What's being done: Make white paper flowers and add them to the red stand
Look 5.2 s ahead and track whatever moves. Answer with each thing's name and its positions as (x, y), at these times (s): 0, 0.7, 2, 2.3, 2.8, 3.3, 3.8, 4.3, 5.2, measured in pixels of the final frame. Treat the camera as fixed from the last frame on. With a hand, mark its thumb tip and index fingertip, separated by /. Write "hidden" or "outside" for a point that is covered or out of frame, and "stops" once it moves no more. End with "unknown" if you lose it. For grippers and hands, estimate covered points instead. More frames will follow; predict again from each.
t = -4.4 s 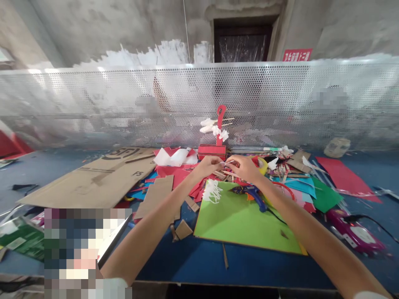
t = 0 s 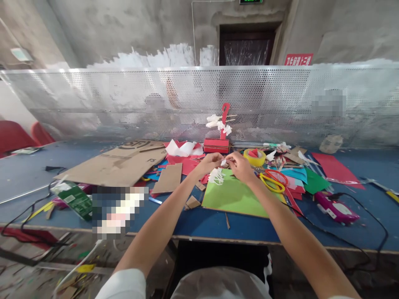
left hand: (226, 162)/(223, 162) (226, 162)/(222, 163) (225, 161)/(226, 160) (224, 161)/(224, 160) (215, 165)/(216, 165) (225, 162)/(224, 160) (226, 161)/(224, 160) (225, 160)/(224, 160) (213, 173)/(217, 169)

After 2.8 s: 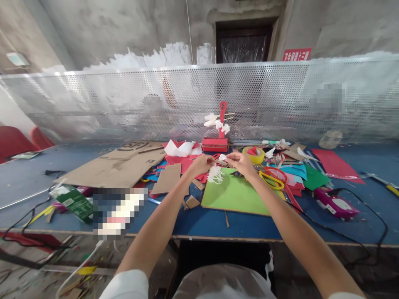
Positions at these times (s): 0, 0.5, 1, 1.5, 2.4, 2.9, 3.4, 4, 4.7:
left hand: (214, 164)/(216, 164) (224, 161)/(223, 159) (225, 160)/(222, 159) (224, 159)/(223, 159) (213, 172)/(216, 168) (217, 163)/(216, 163) (224, 162)/(223, 162) (226, 159)/(224, 159) (216, 166)/(217, 165)

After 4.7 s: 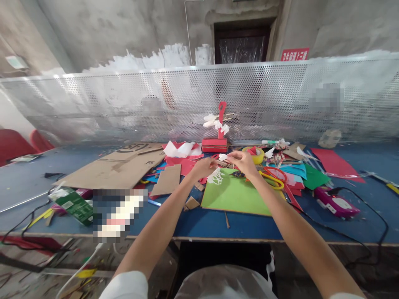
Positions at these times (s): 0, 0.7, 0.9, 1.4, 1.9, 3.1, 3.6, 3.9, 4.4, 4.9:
left hand: (215, 167)/(217, 166) (219, 163)/(220, 160) (224, 164)/(222, 163) (223, 161)/(223, 157) (224, 161)/(221, 157) (225, 162)/(226, 157) (225, 161)/(224, 158) (224, 162)/(224, 159) (215, 165)/(213, 165) (210, 161)/(214, 160)

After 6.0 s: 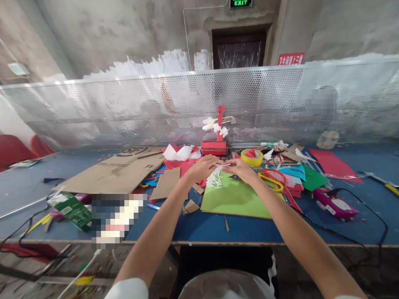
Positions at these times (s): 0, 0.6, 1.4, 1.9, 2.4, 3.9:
white paper flower: (220, 167) (219, 163) (218, 160) (222, 160) (221, 162) (225, 160)
left hand: (217, 165)/(224, 164) (223, 170)/(227, 156) (222, 162)/(223, 160) (215, 165)/(216, 164) (212, 171)/(213, 171) (211, 162)/(213, 162)
right hand: (222, 168)/(222, 166) (225, 165)/(226, 163) (225, 163)/(225, 160) (227, 161)/(228, 159) (226, 163)/(227, 161) (230, 162)/(230, 158)

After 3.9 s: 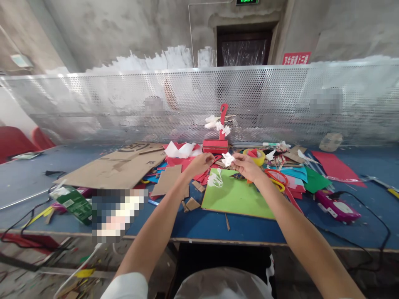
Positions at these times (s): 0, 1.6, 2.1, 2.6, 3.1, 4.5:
left hand: (213, 160)/(215, 161) (218, 171)/(219, 171) (220, 161)/(222, 159) unknown

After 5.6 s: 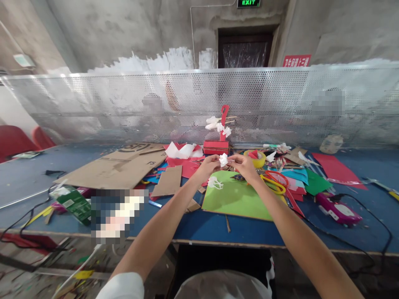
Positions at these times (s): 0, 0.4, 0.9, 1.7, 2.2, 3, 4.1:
white paper flower: (223, 159) (225, 157) (227, 156) (221, 166) (221, 169) (233, 161) (226, 159)
left hand: (226, 162)/(222, 161) (225, 162)/(222, 160) (214, 178)/(215, 175) (213, 157)/(215, 157) (216, 166)/(223, 165) (212, 176)/(216, 176) (213, 175)/(217, 175)
right hand: (227, 162)/(227, 160) (228, 161)/(228, 159) (231, 159)/(231, 156) (226, 167)/(226, 164) (225, 168)/(225, 165) (236, 162)/(236, 158) (231, 162)/(230, 159)

